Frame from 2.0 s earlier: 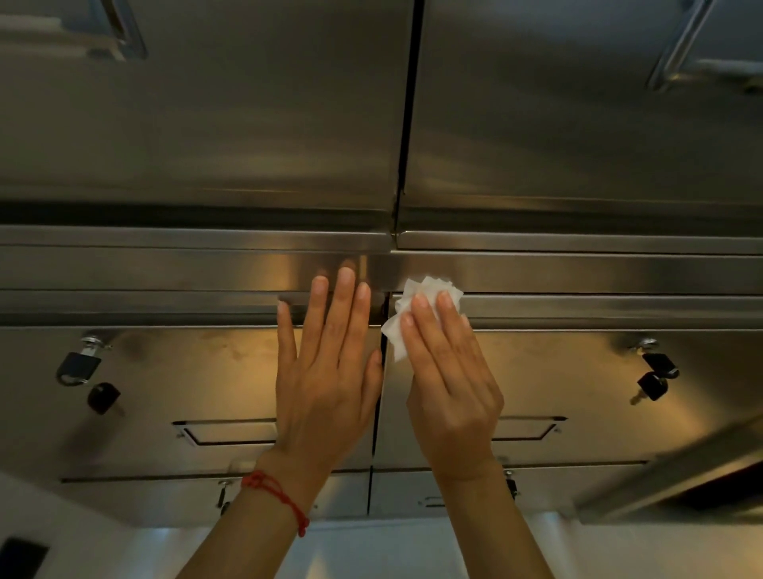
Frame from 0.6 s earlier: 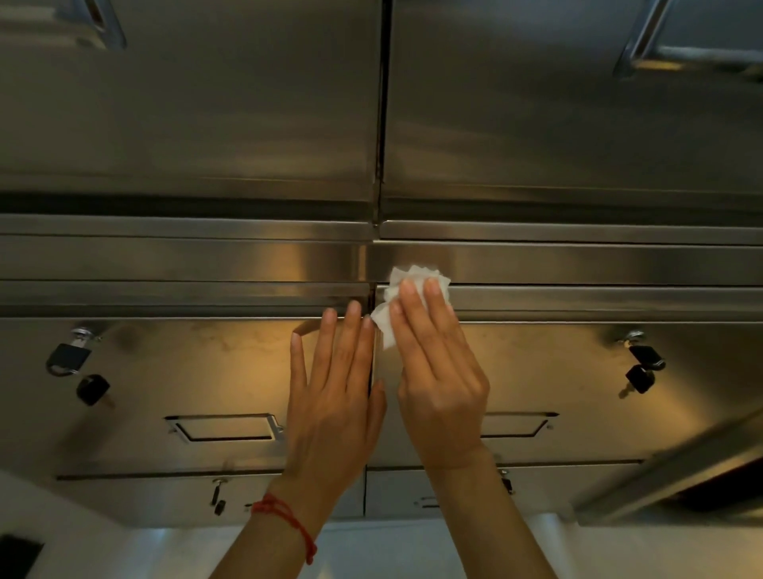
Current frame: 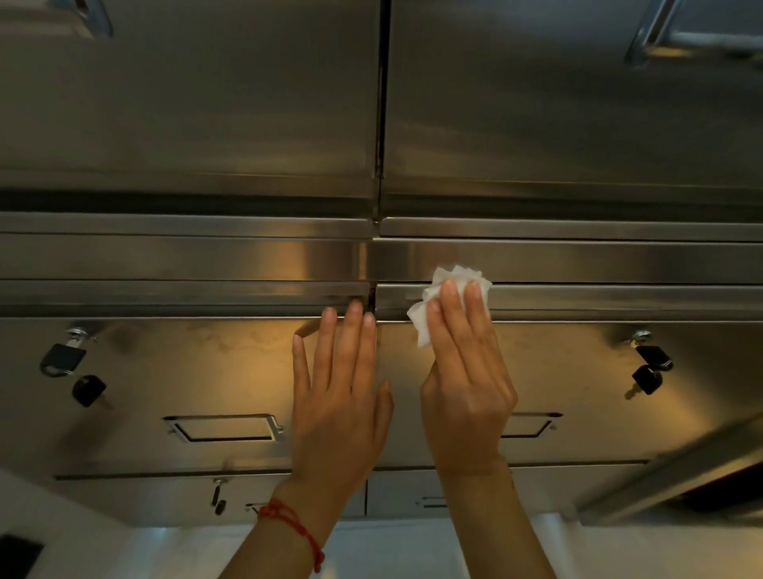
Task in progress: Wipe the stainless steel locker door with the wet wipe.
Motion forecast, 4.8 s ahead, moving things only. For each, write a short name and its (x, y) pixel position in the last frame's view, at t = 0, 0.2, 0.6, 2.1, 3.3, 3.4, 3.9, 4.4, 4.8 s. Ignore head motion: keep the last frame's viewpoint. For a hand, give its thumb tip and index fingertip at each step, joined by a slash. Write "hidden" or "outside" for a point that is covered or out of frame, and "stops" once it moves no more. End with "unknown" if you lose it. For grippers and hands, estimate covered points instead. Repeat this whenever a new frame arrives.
white wet wipe: (449, 298) (415, 297) (396, 296) (485, 299) (539, 301) (534, 300) (514, 301) (482, 300) (518, 300)
left hand: (383, 373)/(361, 312) (388, 375)/(359, 313) (399, 372)/(363, 317) (419, 377)/(400, 314) (457, 383)/(438, 317) (456, 380)/(439, 317) (452, 379)/(439, 318) (448, 386)/(433, 323) (458, 381)/(441, 317)
right hand: (433, 323)/(444, 295) (402, 320)/(405, 294) (373, 325)/(382, 296) (469, 321)/(471, 296) (524, 321)/(525, 298) (519, 321)/(520, 297) (504, 321)/(501, 296) (459, 325)/(471, 298) (503, 322)/(507, 296)

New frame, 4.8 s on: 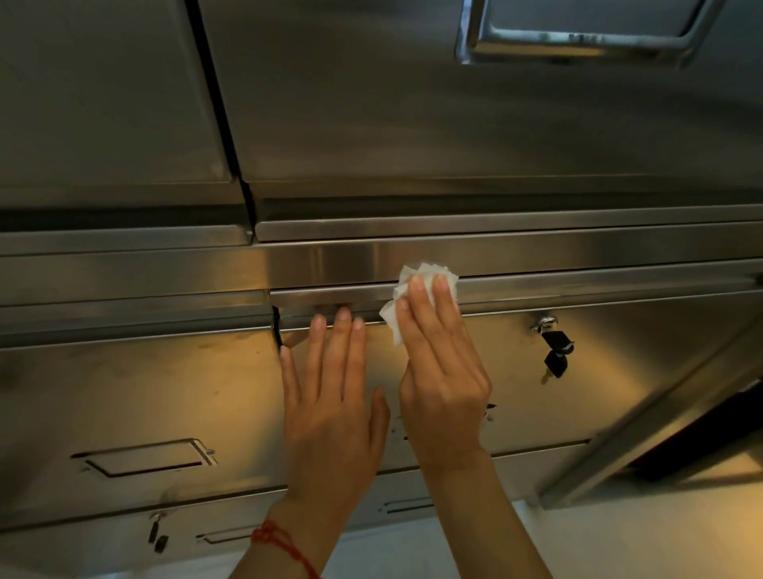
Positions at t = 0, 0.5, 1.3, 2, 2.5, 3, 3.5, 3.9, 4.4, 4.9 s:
white wet wipe: (420, 296) (452, 295) (473, 294) (466, 293) (456, 295) (451, 296) (496, 292) (514, 292) (505, 293) (519, 292)
left hand: (374, 383)/(350, 319) (391, 379)/(363, 315) (411, 376)/(387, 315) (410, 377)/(388, 316) (413, 376)/(387, 317) (419, 375)/(389, 315) (423, 376)/(387, 315) (467, 374)/(437, 315) (474, 370)/(446, 313) (467, 371)/(442, 312)
right hand: (407, 319)/(410, 293) (441, 318)/(442, 292) (464, 316)/(463, 290) (443, 318)/(453, 292) (438, 318)/(443, 294) (445, 319)/(440, 294) (485, 316)/(485, 291) (508, 314)/(505, 290) (489, 316)/(495, 291) (507, 318)/(514, 289)

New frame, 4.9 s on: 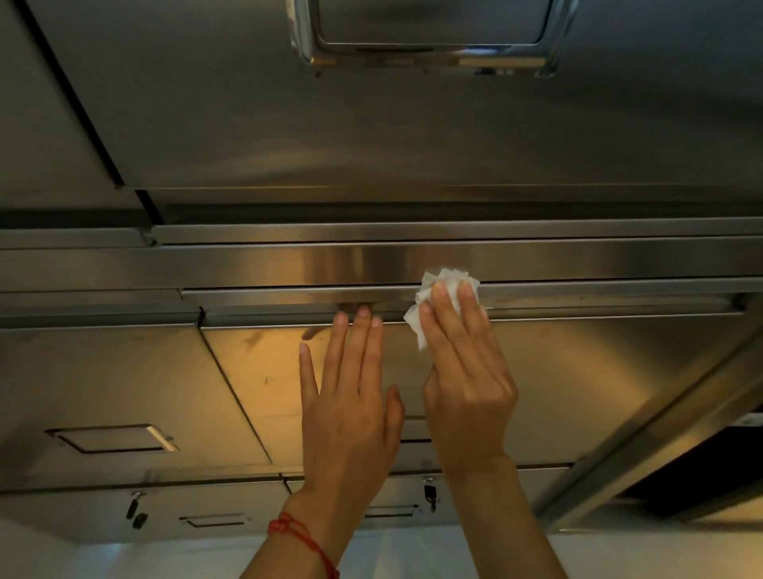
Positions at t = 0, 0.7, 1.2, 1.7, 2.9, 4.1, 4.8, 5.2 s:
white wet wipe: (442, 302) (457, 301) (447, 300) (476, 299) (506, 301) (510, 304) (518, 303) (521, 304)
left hand: (389, 379)/(371, 319) (389, 380)/(371, 317) (384, 382)/(371, 318) (388, 384)/(369, 318) (443, 384)/(426, 318) (447, 384)/(427, 319) (453, 378)/(428, 317) (454, 376)/(426, 316)
right hand: (432, 328)/(434, 299) (440, 326)/(445, 299) (437, 323)/(433, 298) (458, 323)/(465, 298) (485, 326)/(498, 299) (489, 327)/(500, 300) (501, 330)/(510, 301) (499, 325)/(510, 299)

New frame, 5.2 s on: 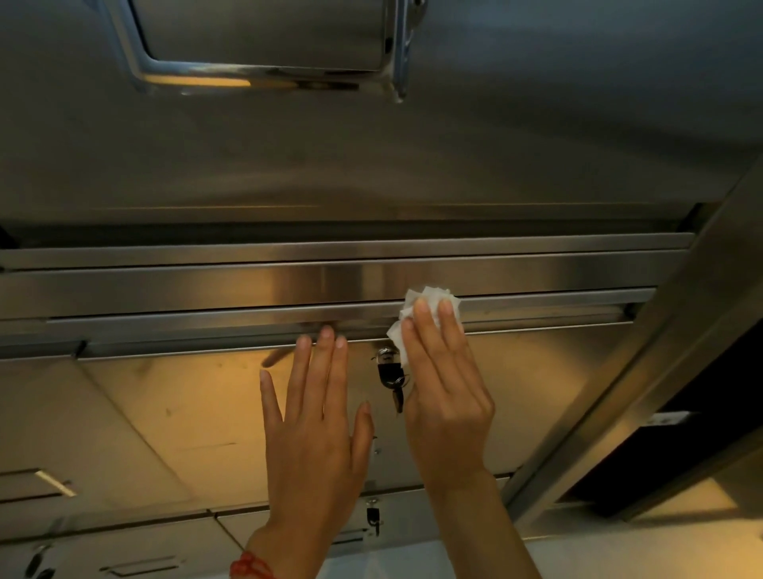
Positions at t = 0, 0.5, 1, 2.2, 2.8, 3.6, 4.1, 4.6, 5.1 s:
white wet wipe: (424, 320) (441, 319) (485, 315) (511, 315) (494, 317) (555, 312) (548, 311) (543, 311) (541, 313)
left hand: (362, 397)/(335, 336) (372, 394)/(338, 335) (437, 403)/(409, 345) (437, 395)/(416, 336) (452, 399)/(424, 339) (482, 391)/(458, 328) (477, 390)/(459, 328) stops
right hand: (404, 342)/(415, 315) (422, 344)/(432, 314) (487, 335)/(478, 311) (497, 340)/(501, 315) (489, 338)/(483, 313) (544, 335)/(547, 310) (542, 331)/(536, 310) (527, 335)/(533, 309) (539, 333)/(525, 311)

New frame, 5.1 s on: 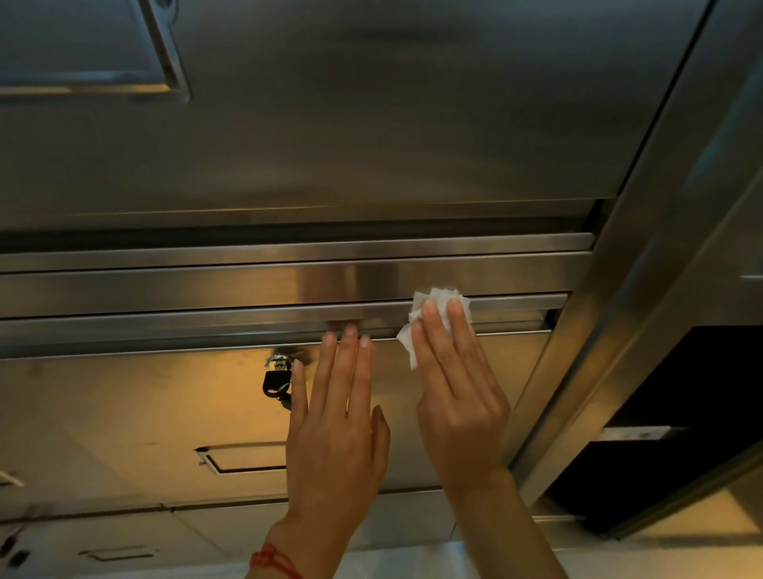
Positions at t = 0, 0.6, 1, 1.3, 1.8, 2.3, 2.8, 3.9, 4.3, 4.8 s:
white wet wipe: (435, 321) (443, 321) (497, 316) (488, 318) (523, 316) (440, 319) (507, 316) (539, 317) (479, 319) (477, 319)
right hand: (427, 342)/(423, 318) (443, 338)/(430, 313) (488, 335)/(487, 311) (481, 336)/(473, 314) (519, 336)/(510, 311) (436, 338)/(426, 314) (497, 334)/(493, 311) (532, 338)/(529, 313) (470, 339)/(467, 315) (474, 339)/(465, 315)

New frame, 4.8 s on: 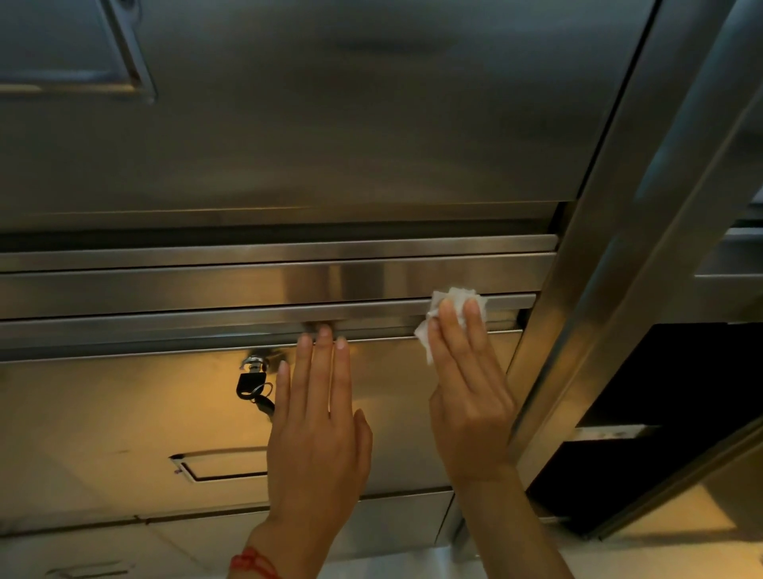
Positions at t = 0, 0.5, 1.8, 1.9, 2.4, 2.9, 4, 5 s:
white wet wipe: (451, 319) (391, 321) (165, 335) (152, 335) (61, 341) outside outside outside
left hand: (352, 406)/(332, 338) (338, 414)/(323, 344) (138, 429)/(127, 369) (122, 431)/(109, 366) (48, 439)/(36, 371) (15, 438)/(0, 374) outside outside
right hand: (447, 338)/(440, 315) (384, 340)/(381, 316) (140, 360)/(166, 330) (128, 359)/(151, 331) (36, 367)/(63, 337) outside/(8, 339) outside outside

